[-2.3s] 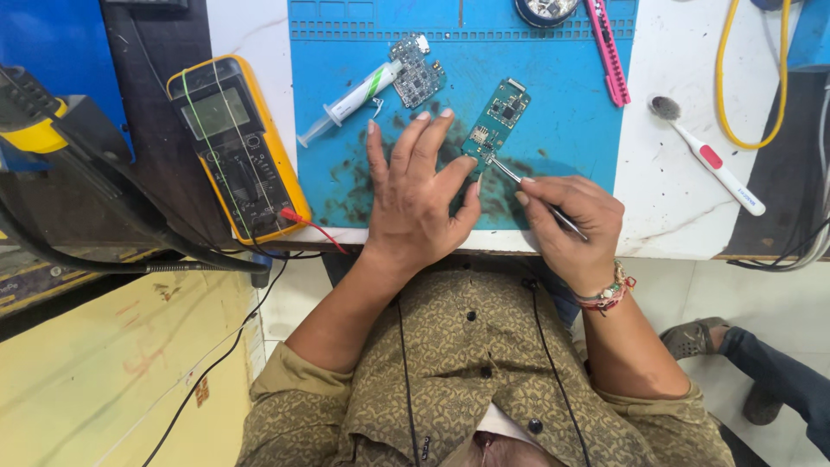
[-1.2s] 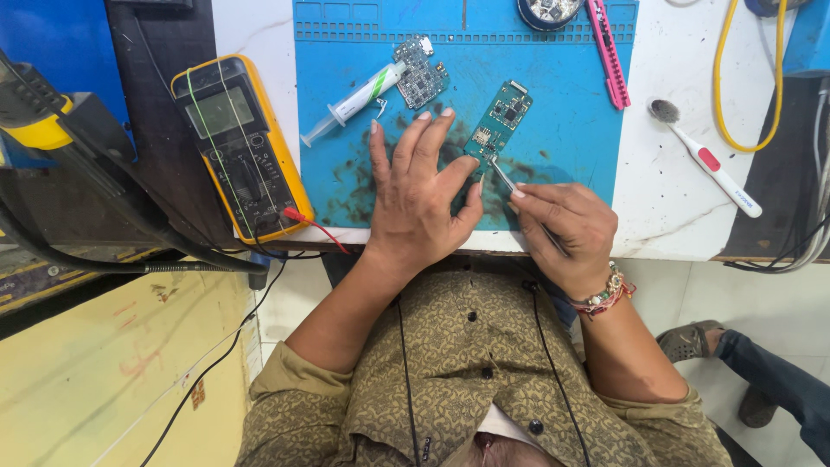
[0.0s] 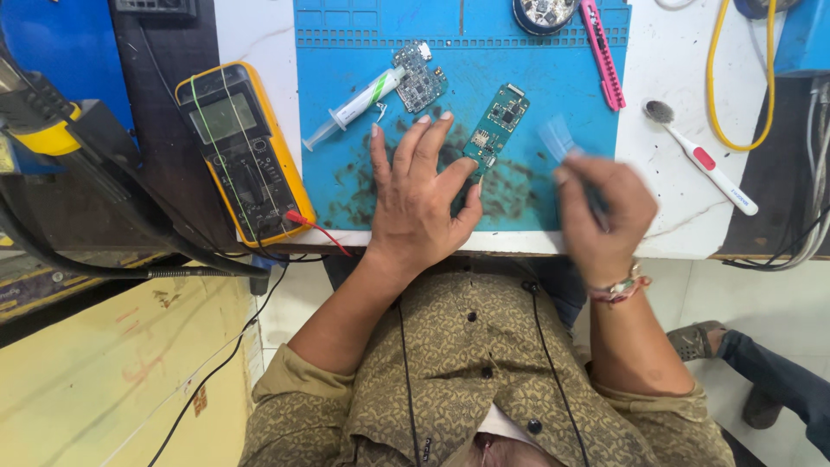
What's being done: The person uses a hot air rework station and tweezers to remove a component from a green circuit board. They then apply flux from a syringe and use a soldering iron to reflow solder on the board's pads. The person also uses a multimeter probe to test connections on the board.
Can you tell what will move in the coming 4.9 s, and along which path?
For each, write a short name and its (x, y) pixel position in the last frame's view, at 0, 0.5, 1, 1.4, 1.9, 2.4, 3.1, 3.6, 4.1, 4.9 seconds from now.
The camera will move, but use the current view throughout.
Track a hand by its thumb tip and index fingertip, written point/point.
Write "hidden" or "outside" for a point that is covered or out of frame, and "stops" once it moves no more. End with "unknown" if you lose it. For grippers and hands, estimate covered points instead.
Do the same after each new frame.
metal tweezers: (580, 179) (658, 38) stops
left hand: (476, 189)/(468, 167) (475, 194)/(469, 172) (474, 194)/(468, 172) (474, 191)/(467, 168) (475, 190)/(467, 168) (474, 190)/(467, 168) (476, 190)/(461, 160) (476, 189)/(462, 148) (475, 189)/(467, 173) (475, 188)/(467, 172)

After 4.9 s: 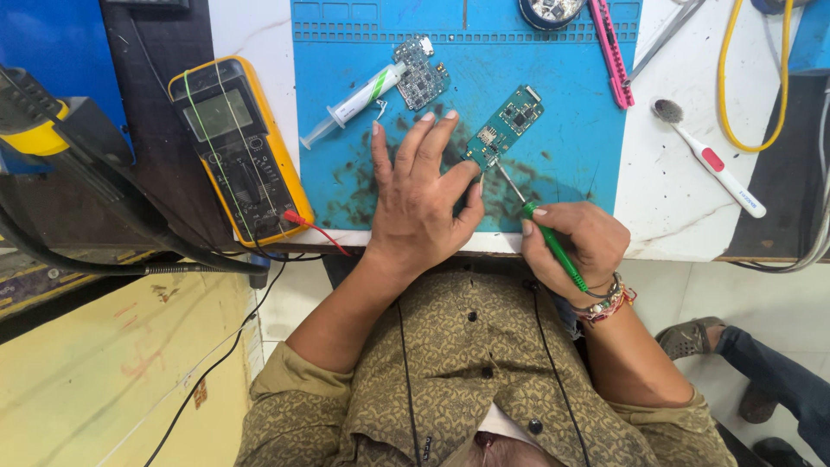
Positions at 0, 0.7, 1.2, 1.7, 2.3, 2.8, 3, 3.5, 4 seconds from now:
green-handled screwdriver: (541, 227) (539, 229) (539, 228) (535, 230) (537, 229) (542, 229) (541, 228) (581, 227) (696, 227)
right hand: (530, 220)/(542, 215) (529, 220)/(541, 215) (529, 221)/(540, 217) (528, 222)/(539, 217) (527, 222)/(537, 217) (532, 220)/(543, 216) (530, 222)/(541, 220) (569, 212)/(577, 208) (673, 188)/(673, 192)

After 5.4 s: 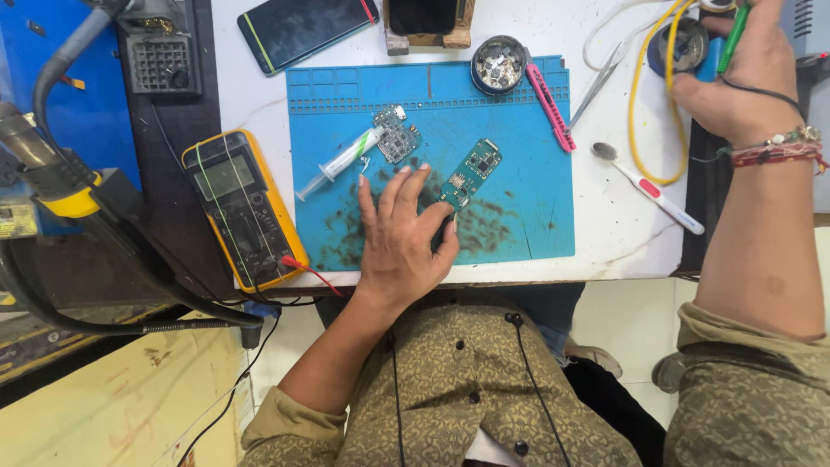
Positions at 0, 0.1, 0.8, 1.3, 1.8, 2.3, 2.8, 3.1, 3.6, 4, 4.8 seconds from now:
metal tweezers: (598, 84) (598, 84) (598, 84) (621, 121) (644, 158) (742, 185) (727, 176) (653, 203) (630, 201) (673, 204) (515, 229)
green-handled screwdriver: (735, 31) (730, 33) (631, 169) (621, 103) (685, 158) (770, 194) (751, 178) (685, 199) (661, 195) (706, 206) (547, 220)
small round dark tin: (677, 48) (675, 49) (571, 198) (571, 198) (571, 198) (571, 198) (571, 198) (571, 198) (571, 198) (587, 188) (604, 182)
white and red toothbrush: (648, 188) (648, 188) (648, 188) (648, 188) (656, 182) (664, 176) (670, 172) (668, 183) stops
left hand: (453, 229)/(446, 211) (453, 228)/(446, 210) (458, 229)/(446, 210) (459, 233)/(449, 217) (461, 237)/(452, 223) (463, 238)/(453, 226) (464, 237)/(456, 226) (465, 240)/(457, 228) (532, 281)/(530, 249) (568, 283)/(570, 233) (483, 226)/(494, 208)
right hand: (682, 78)/(738, 5) (675, 82)/(728, 14) (569, 205)/(627, 149) (625, 94)/(617, 89) (639, 154)/(674, 148) (735, 180)/(772, 180) (722, 178)/(754, 170) (638, 198)/(677, 199) (618, 194)/(651, 196) (667, 196)/(701, 201) (509, 241)/(540, 217)

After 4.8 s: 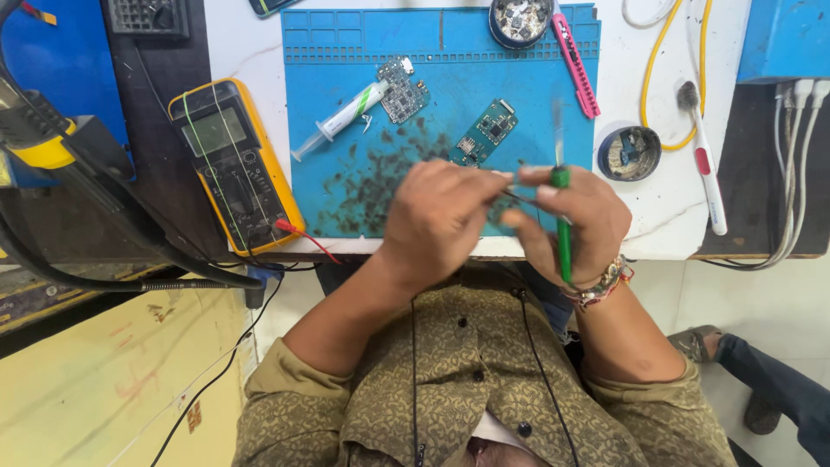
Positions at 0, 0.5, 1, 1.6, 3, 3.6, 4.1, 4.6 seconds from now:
metal tweezers: (525, 201) (434, 156) (437, 148) (440, 152) (436, 152) stops
green-handled screwdriver: (562, 192) (543, 226) (510, 231) stops
left hand: (490, 197)/(503, 177) (453, 167)/(438, 169) (454, 165)/(445, 162) (456, 166)/(446, 164) (454, 166)/(442, 167) (453, 165)/(439, 170) stops
right hand: (518, 215)/(554, 189) (534, 217)/(544, 203) (502, 226)/(512, 222) (498, 227)/(506, 222) stops

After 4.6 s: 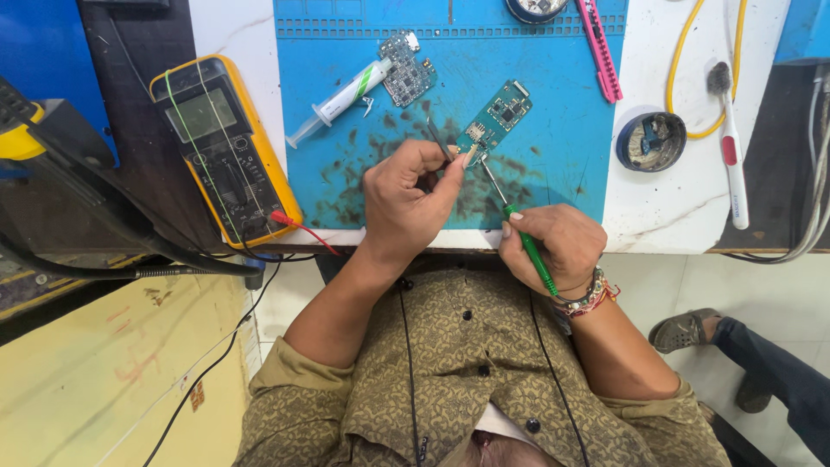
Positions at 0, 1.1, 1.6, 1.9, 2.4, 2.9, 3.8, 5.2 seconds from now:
green circuit board: (494, 122) (497, 120) (501, 120) (554, 130) (555, 141) (556, 151) (489, 120) (486, 124)
metal tweezers: (442, 147) (439, 138) (447, 136) (511, 133) hidden hidden (423, 133) (427, 134)
black soldering iron: hidden hidden hidden hidden hidden hidden (587, 256) (578, 272)
left hand: (462, 156)/(447, 163) (465, 154)/(451, 157) (470, 153)/(455, 160) (524, 157)/(510, 151) (555, 180)/(551, 168) (541, 158)/(530, 156) (452, 149)/(442, 150) (453, 152)/(442, 148)

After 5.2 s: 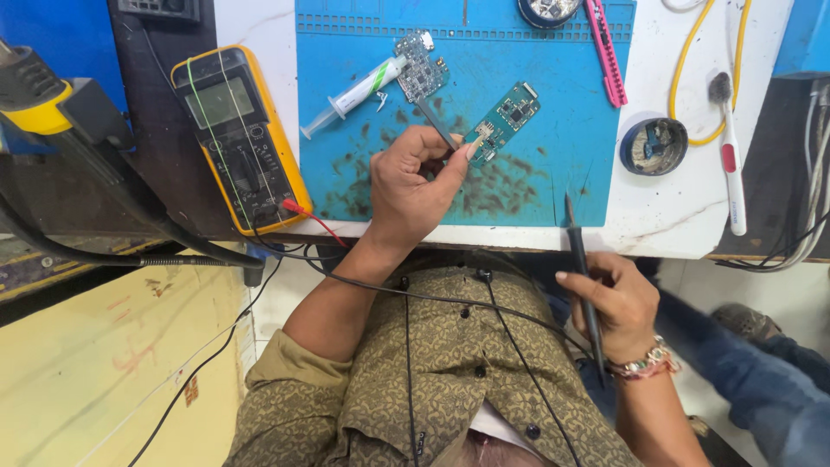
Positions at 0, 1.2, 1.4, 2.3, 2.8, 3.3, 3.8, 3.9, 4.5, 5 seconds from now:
metal tweezers: (441, 131) (445, 139) (448, 139) (399, 130) (397, 139) stops
black soldering iron: (582, 275) (587, 266) (587, 264) (596, 257) (587, 270) (599, 273) (492, 196) (499, 197) (539, 223) (526, 145)
thin piece of solder wire: hidden hidden hidden hidden hidden hidden (475, 239) (477, 237) (491, 227) (475, 175)
left hand: (467, 149)/(456, 144) (472, 153)/(462, 149) (472, 158)/(462, 151) (392, 155)/(374, 124) (463, 200)/(466, 168) (464, 230)/(465, 193) (462, 236)/(462, 198) (464, 236)/(465, 201) (479, 227)/(476, 224) (466, 188)/(466, 181)
right hand: (579, 284)/(564, 272) (578, 257)/(589, 242) (576, 255)/(588, 239) (586, 250)/(598, 236) (580, 273)/(569, 259) (579, 267)/(588, 242) (481, 196)/(474, 180) (483, 194)/(480, 184) (506, 221)/(528, 215) (505, 162)/(509, 128)

